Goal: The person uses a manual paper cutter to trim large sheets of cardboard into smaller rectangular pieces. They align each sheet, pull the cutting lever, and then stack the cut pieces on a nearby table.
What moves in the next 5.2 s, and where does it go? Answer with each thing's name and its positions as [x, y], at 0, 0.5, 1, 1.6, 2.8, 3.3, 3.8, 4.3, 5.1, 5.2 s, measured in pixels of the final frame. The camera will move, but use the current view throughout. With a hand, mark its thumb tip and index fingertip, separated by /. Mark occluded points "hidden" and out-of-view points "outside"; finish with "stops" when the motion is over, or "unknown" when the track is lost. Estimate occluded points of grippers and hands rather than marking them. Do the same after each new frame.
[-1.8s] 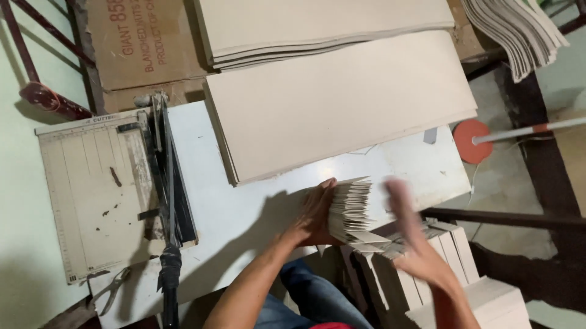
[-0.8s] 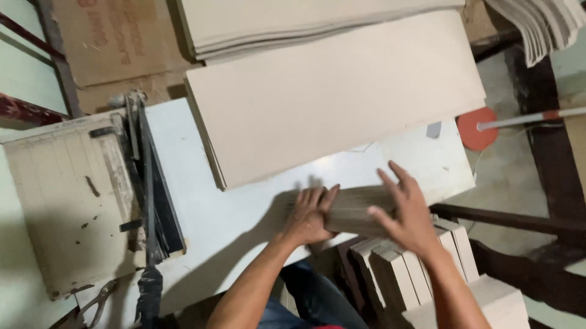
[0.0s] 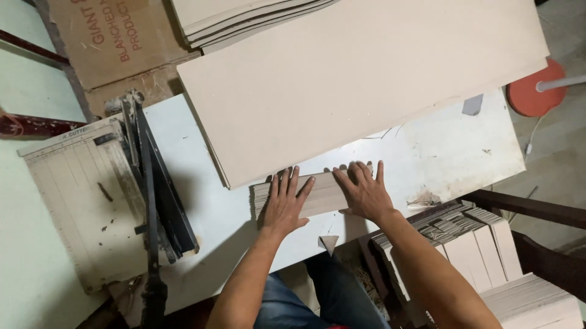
bundle of cardboard strips: [313, 196] [312, 200] [311, 197] [308, 195] [296, 239] [312, 211] [307, 206] [309, 206] [399, 317] outside
left hand: [306, 220]/[313, 179] [306, 225]/[310, 187] [311, 224]/[307, 184] [313, 218]/[306, 181] [312, 246]/[292, 204] [297, 235]/[294, 198] [303, 226]/[295, 192] [306, 228]/[297, 192] outside/[382, 277] outside/[391, 294]
right hand: [343, 214]/[333, 169] [345, 221]/[334, 178] [297, 229]/[297, 194] [314, 215]/[322, 171] [307, 299]/[278, 250] [368, 220]/[356, 184] [302, 223]/[303, 190] [329, 230]/[340, 212] [408, 321]/[423, 298] outside/[433, 313]

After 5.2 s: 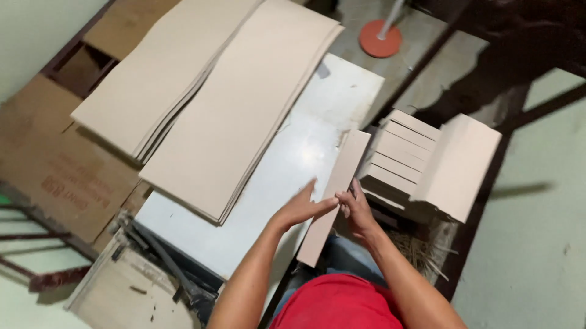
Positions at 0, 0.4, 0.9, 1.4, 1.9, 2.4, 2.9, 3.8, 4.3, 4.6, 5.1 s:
bundle of cardboard strips: [334, 196] [378, 194] [431, 142] [445, 143] [443, 143] [448, 142] [442, 147] [441, 148] stops
left hand: [341, 202]/[318, 177] [391, 195]/[369, 181] [446, 139]/[412, 142] [463, 138]/[425, 144] [464, 125]/[426, 129] [468, 127]/[435, 131] [459, 136]/[432, 136] [442, 168]/[414, 169] [441, 174]/[411, 177] stops
right hand: [331, 186]/[348, 169] [392, 186]/[401, 171] [496, 171]/[504, 177] [489, 153]/[490, 160] [491, 153]/[490, 159] [492, 145]/[491, 150] [483, 159]/[487, 161] stops

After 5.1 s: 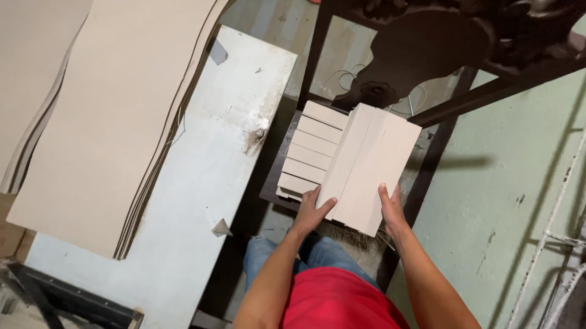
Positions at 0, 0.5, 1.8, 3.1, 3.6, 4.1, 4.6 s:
bundle of cardboard strips: [347, 162] [346, 164] outside hidden hidden hidden hidden
left hand: [338, 199]/[320, 188] [347, 177]/[327, 170] unknown
right hand: [380, 179]/[395, 174] [381, 178]/[396, 173] [291, 267]/[297, 256] [129, 231]/[106, 214] [118, 237]/[98, 214] [118, 240]/[99, 215] [112, 203]/[121, 203]

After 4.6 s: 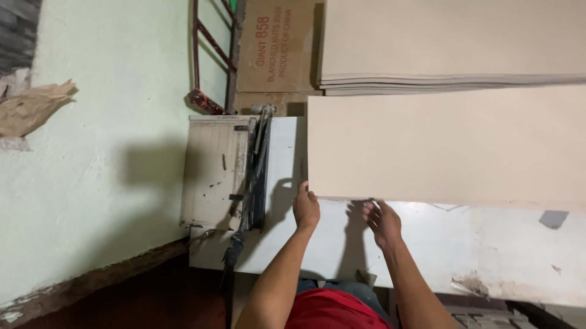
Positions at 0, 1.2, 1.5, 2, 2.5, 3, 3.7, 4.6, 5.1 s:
large cardboard sheet: [453, 148] [473, 150] [462, 143] [415, 184] [408, 196] [390, 205] [362, 179] [317, 167] [317, 167]
paper cutter lever with black handle: [235, 243] [235, 243] [235, 243] [235, 243] [235, 243] [235, 243] [235, 243] [235, 243] [258, 244]
left hand: [310, 193]/[307, 184] [331, 196]/[329, 183] [232, 232]/[237, 224] unknown
right hand: [380, 201]/[375, 201] [384, 190]/[375, 201] [387, 198]/[382, 207] [350, 227]/[357, 234] [339, 242]/[341, 236] [323, 248]/[318, 257] [291, 216]/[288, 223] [232, 230]/[251, 224] [245, 257]/[261, 237]

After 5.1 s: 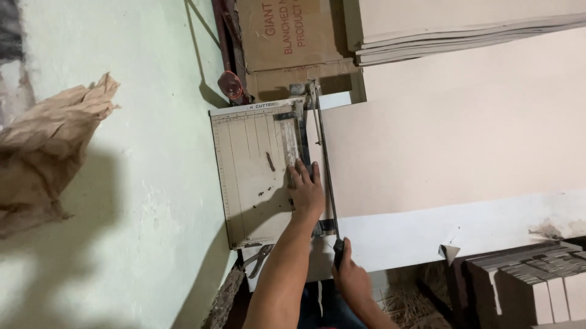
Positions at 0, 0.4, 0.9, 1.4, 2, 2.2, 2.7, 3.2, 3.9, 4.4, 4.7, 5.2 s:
large cardboard sheet: [458, 152] [458, 152] [436, 149] [463, 148] [460, 150] [464, 144] [464, 144] [464, 144] [487, 145] [460, 156] [459, 148] [459, 148]
cardboard strip: [317, 163] [316, 158] [275, 177] [256, 159] stops
cardboard strip: hidden hidden hidden hidden hidden hidden [319, 161] [319, 161] [269, 171] [255, 177] stops
left hand: [313, 212]/[314, 163] [301, 183]/[312, 174] [299, 227]/[297, 229] [286, 214]/[287, 203] [327, 207]/[317, 167] [320, 205]/[313, 166] [314, 204]/[316, 165] [321, 207]/[315, 167] [291, 225]/[292, 226] [327, 207]/[318, 170] [322, 210]/[315, 168] [322, 210]/[316, 167]
right hand: [334, 266]/[347, 240] [353, 261]/[354, 232] [329, 183]/[327, 181] [408, 201]/[408, 208] [379, 202]/[373, 213] [361, 217]/[363, 223] [334, 265]/[342, 235] [332, 261]/[342, 234] [406, 199]/[403, 209] [379, 208]/[379, 215] [361, 221]/[360, 225] [339, 264]/[343, 235]

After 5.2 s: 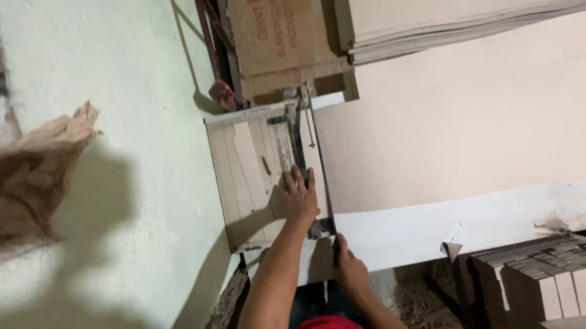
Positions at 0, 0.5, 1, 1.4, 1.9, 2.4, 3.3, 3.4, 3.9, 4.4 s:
paper cutter lever with black handle: [337, 244] [344, 255] [344, 255] [344, 255] [338, 244] [342, 256] [342, 256] [342, 256] [336, 243] [343, 255]
cardboard strip: [315, 164] [300, 171] [242, 168] stops
cardboard strip: hidden hidden hidden hidden [315, 164] [287, 172] [242, 182] stops
left hand: [318, 209]/[311, 166] [317, 223]/[310, 226] [289, 201]/[291, 182] [322, 206]/[310, 165] [317, 205]/[311, 163] [293, 231]/[298, 228] [325, 207]/[316, 168] [323, 208]/[313, 169] [319, 209]/[311, 165] [323, 222]/[319, 229]
right hand: [336, 262]/[339, 233] [404, 197]/[416, 207] [386, 205]/[384, 214] [361, 224]/[362, 225] [330, 259]/[339, 234] [404, 202]/[414, 209] [379, 209]/[373, 219] [377, 209]/[372, 220] [332, 263]/[342, 234] [362, 249]/[353, 238]

